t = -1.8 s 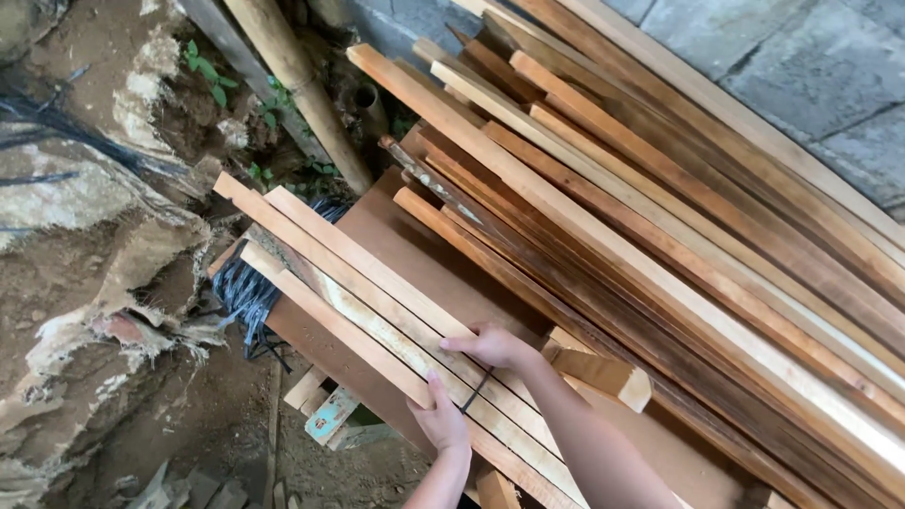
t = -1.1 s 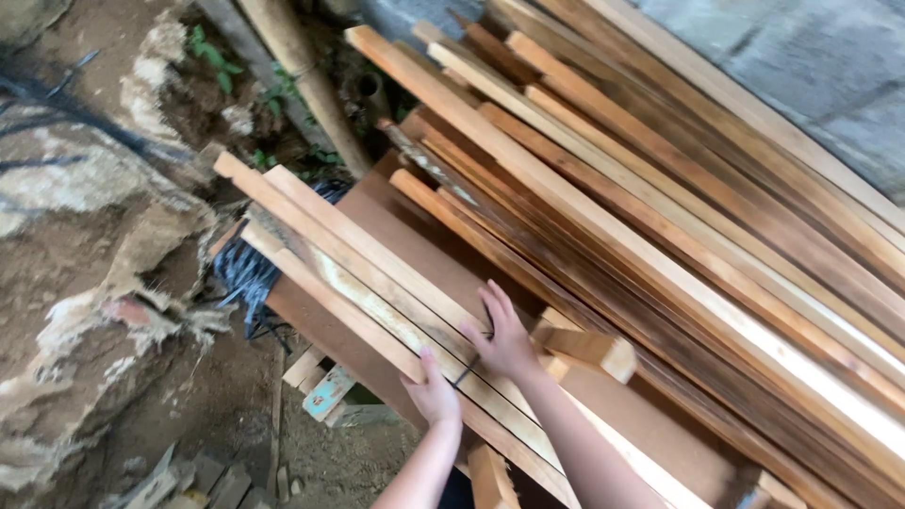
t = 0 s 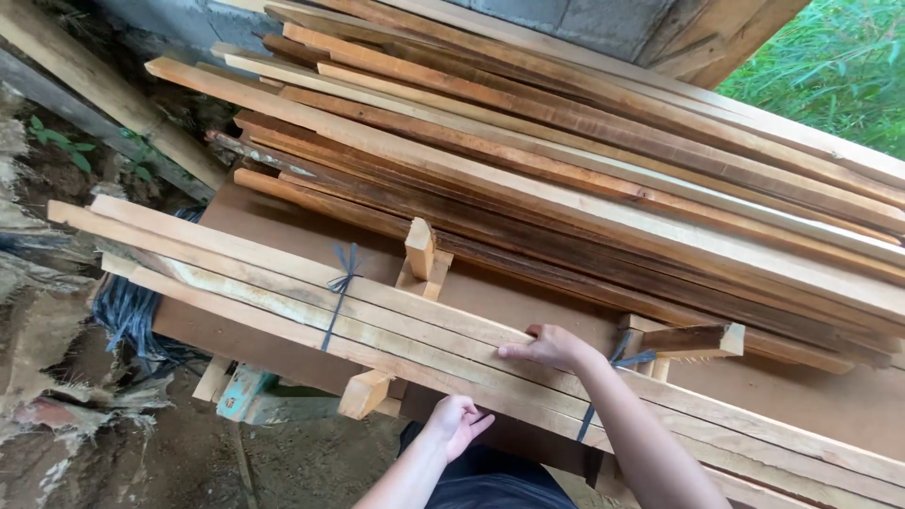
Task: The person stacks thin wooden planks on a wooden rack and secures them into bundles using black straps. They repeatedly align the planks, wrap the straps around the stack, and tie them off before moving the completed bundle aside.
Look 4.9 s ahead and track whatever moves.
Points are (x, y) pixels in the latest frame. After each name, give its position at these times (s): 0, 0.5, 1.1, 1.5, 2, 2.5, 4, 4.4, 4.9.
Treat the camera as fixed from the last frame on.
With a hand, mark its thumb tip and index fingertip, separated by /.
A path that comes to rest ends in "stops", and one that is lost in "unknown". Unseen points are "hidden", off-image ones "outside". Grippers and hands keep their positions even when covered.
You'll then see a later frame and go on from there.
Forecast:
strapped bundle of wooden planks: (474, 361) (461, 378) (500, 393) (525, 410) (513, 394) (490, 391) (473, 386) (422, 366) (393, 354)
left hand: (472, 412)/(482, 401) (466, 437)/(461, 442) (684, 392)/(668, 392) (720, 448)/(649, 429) (716, 425)/(647, 412) (585, 446)/(592, 375) (277, 363)/(229, 352) (273, 321)/(307, 312) (289, 321)/(314, 314)
right hand: (499, 354)/(530, 349) (498, 419)/(532, 369) (638, 475)/(622, 468) (735, 442)/(662, 450) (713, 433)/(647, 429) (624, 485)/(632, 467) (370, 347)/(379, 327) (284, 307)/(310, 300) (274, 299)/(301, 299)

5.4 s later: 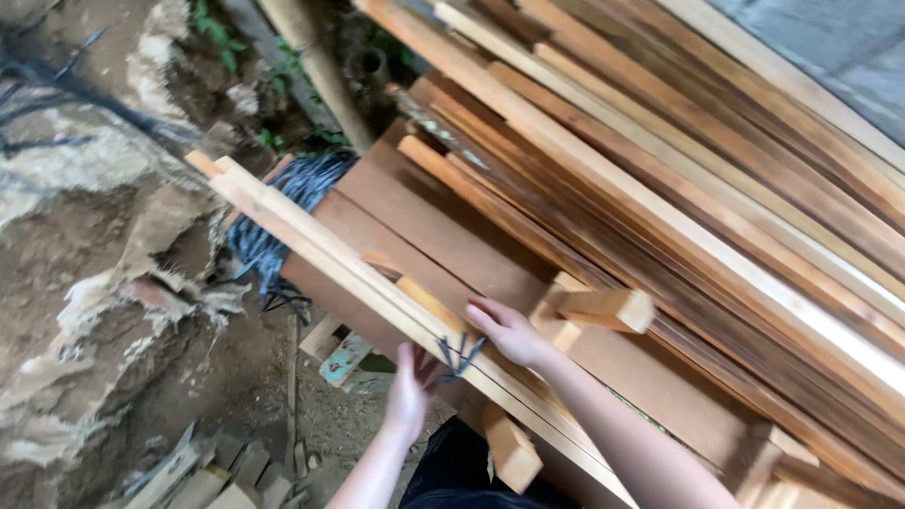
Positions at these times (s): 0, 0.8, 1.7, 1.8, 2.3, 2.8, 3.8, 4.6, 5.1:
strapped bundle of wooden planks: (544, 421) (570, 457) (572, 432) (573, 433) (585, 438) (585, 433) (597, 446) (603, 464) (589, 449)
left hand: (401, 347)/(425, 333) (588, 481)/(572, 489) (581, 489)/(561, 489) (581, 508)/(570, 507) (657, 441)/(629, 397) (637, 422)/(602, 394) outside/(738, 494) outside/(718, 474) outside/(649, 477)
right hand: (473, 312)/(473, 300) (579, 424)/(569, 434) (603, 426)/(622, 427) (608, 427)/(637, 411) outside outside outside outside (677, 474)/(686, 481)

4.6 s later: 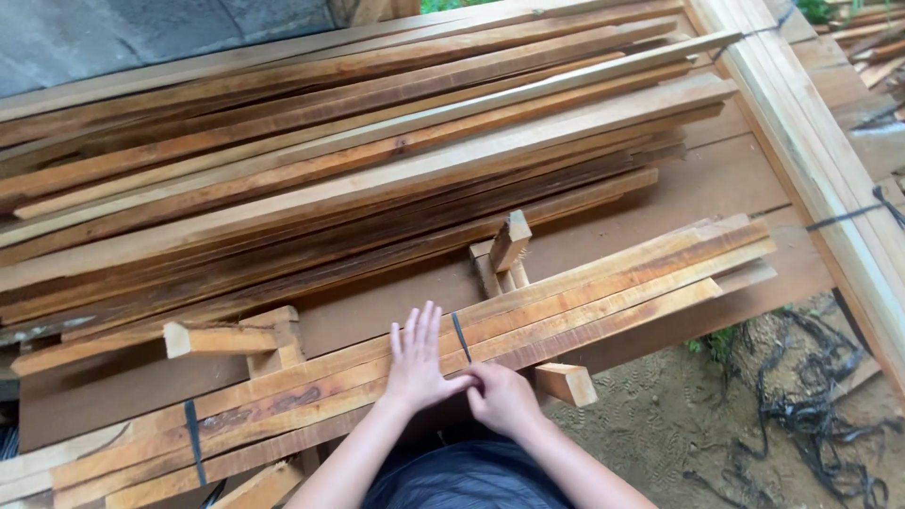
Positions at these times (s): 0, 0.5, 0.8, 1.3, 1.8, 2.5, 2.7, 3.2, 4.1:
strapped bundle of wooden planks: (339, 393) (349, 387) (354, 385) (341, 391) (318, 394) (271, 403) (271, 401) (268, 402) (341, 388)
left hand: (475, 381)/(435, 308) (434, 410)/(412, 356) (436, 408)/(417, 368) (428, 405)/(404, 379) (76, 500)/(47, 494) (72, 480)/(132, 481) (101, 492)/(147, 479) (121, 481)/(159, 467) (368, 448)/(372, 441)
right hand: (475, 391)/(465, 380) (396, 341)/(427, 333) (381, 321)/(426, 333) (379, 330)/(418, 340) (260, 394)/(258, 373) (121, 424)/(172, 409) (127, 422)/(187, 392) (120, 417)/(170, 406) (369, 362)/(401, 327)

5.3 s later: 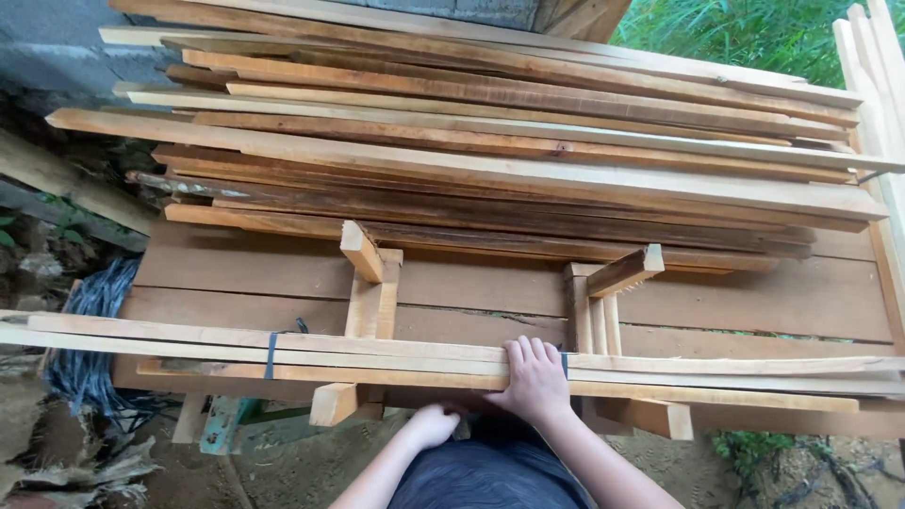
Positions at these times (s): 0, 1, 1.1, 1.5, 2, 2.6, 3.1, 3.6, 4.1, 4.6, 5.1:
strapped bundle of wooden planks: (431, 363) (477, 371) (483, 376) (492, 374) (461, 367) (465, 371) (463, 372) (463, 374) (419, 370) (371, 358) (346, 358)
left hand: (454, 417)/(463, 418) (663, 344)/(637, 354) (676, 356)/(637, 359) (658, 358)/(624, 363) (646, 355)/(619, 367) (565, 345)/(552, 357) (564, 343)/(552, 352) (516, 332)/(518, 324) (203, 370)/(149, 394) (240, 361)/(279, 355) (247, 358)/(274, 351)
right hand: (482, 395)/(512, 342) (650, 397)/(618, 390) (661, 385)/(629, 389) (676, 370)/(640, 374) (659, 370)/(631, 368) (588, 334)/(591, 334) (566, 312)/(565, 348) (555, 332)/(559, 336) (321, 348)/(328, 337) (245, 337)/(275, 334) (235, 331)/(259, 332)

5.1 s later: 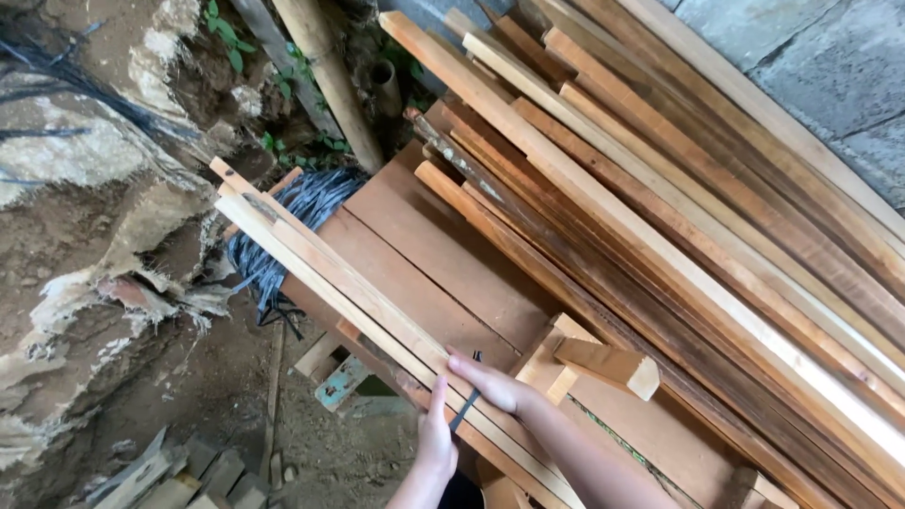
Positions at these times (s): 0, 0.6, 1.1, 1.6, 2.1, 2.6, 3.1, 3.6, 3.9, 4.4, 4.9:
strapped bundle of wooden planks: (544, 474) (569, 496) outside (597, 497) (616, 489) (629, 504) (620, 495) (625, 507) (622, 497) stops
left hand: (438, 382)/(451, 377) (445, 482)/(452, 474) outside outside/(575, 503) (585, 486)/(579, 474) (596, 493)/(571, 469) (600, 480)/(581, 476) outside outside outside outside
right hand: (453, 362)/(447, 348) (591, 435)/(583, 433) (598, 473)/(591, 494) (614, 472)/(592, 468) (632, 487)/(652, 503) outside outside outside outside outside outside

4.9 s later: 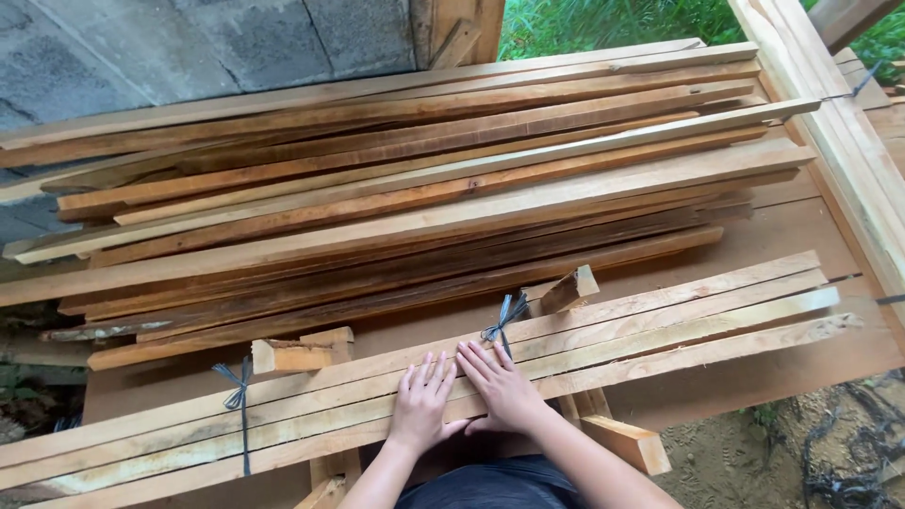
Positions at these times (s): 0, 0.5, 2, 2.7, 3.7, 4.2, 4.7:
strapped bundle of wooden planks: (382, 400) (386, 400) (381, 393) (344, 381) (381, 410) (378, 406) (385, 411)
left hand: (472, 420)/(451, 363) (469, 422)/(449, 365) (199, 462)/(188, 507) (185, 454)/(229, 454) (417, 499)/(417, 496) (353, 423)/(369, 428) (359, 428)/(380, 428)
right hand: (468, 434)/(461, 352) (464, 392)/(458, 341) (234, 420)/(242, 379) (205, 422)/(252, 390) (466, 375)/(493, 350) (482, 375)/(507, 353) (481, 377)/(496, 351)

